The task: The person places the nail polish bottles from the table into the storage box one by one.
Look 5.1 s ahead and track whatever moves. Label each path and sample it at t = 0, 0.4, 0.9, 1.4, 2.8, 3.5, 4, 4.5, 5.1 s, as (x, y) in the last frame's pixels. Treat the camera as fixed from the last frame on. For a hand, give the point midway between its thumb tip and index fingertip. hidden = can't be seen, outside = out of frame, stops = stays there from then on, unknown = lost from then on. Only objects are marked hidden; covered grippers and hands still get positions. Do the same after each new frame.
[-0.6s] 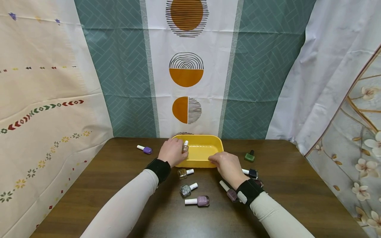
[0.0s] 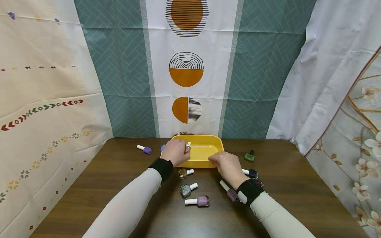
clear glitter nail polish bottle with white cap: (188, 147) (189, 148) (190, 150) (191, 152) (191, 156) stops
left hand: (184, 152) (185, 153) (186, 154) (187, 156) (183, 142) (165, 144) (152, 147) unknown

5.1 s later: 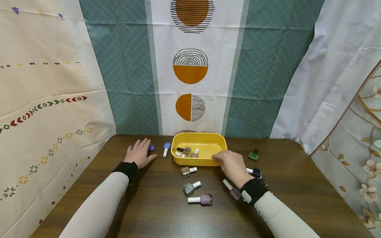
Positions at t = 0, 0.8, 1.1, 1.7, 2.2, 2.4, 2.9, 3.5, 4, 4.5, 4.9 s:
violet nail polish bottle with white cap: (151, 147) (151, 147) (151, 147) (151, 147) (151, 148) (151, 148) (151, 148) (157, 146) (165, 144) (175, 143) (183, 144)
left hand: (150, 148) (151, 148) (150, 148) (148, 150) (146, 151) (146, 151) (147, 151) (154, 149) (162, 146) (172, 146) (179, 147)

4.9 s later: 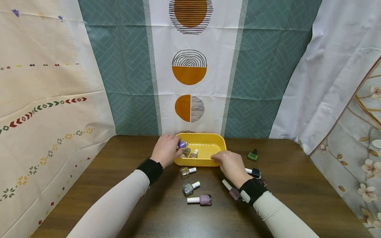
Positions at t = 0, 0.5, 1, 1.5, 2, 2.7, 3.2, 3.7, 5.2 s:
violet nail polish bottle with white cap: (182, 145) (186, 145) (187, 146) (189, 147) (190, 148) (194, 152) stops
left hand: (179, 147) (184, 148) (184, 149) (186, 150) (187, 151) (188, 145) (185, 137) (174, 138) (161, 151)

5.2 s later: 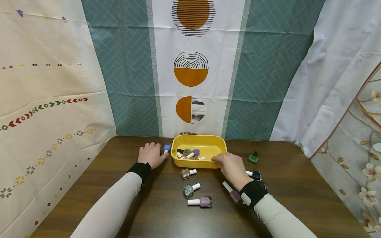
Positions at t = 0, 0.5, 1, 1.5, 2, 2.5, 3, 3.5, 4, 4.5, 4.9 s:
light blue nail polish bottle with white cap: (167, 149) (167, 149) (166, 149) (166, 149) (166, 149) (166, 146) (165, 142) (169, 138) (180, 138) (188, 143) (190, 145)
left hand: (161, 152) (163, 155) (160, 156) (159, 157) (158, 155) (158, 152) (157, 148) (160, 145) (172, 145) (181, 149) (182, 151)

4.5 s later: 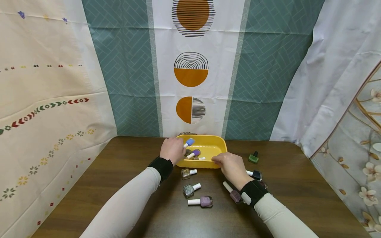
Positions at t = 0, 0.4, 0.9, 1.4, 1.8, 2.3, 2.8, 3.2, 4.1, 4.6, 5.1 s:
left hand: (181, 149) (182, 151) (182, 152) (182, 152) (182, 152) (184, 152) (184, 146) (183, 152) (180, 162) stops
right hand: (212, 162) (212, 162) (212, 162) (212, 162) (212, 162) (212, 162) (212, 162) (212, 162) (210, 161) (210, 161) (221, 156)

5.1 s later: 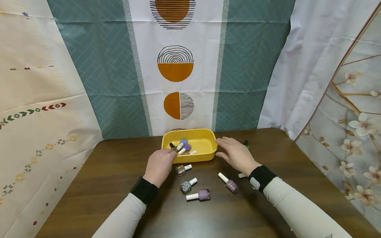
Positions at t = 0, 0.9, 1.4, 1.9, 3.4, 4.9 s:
green nail polish bottle with black cap: (246, 144) (246, 144) (246, 144) (246, 144) (245, 146) (232, 144)
right hand: (214, 148) (238, 142) (242, 143) (242, 145) (241, 145) (228, 143)

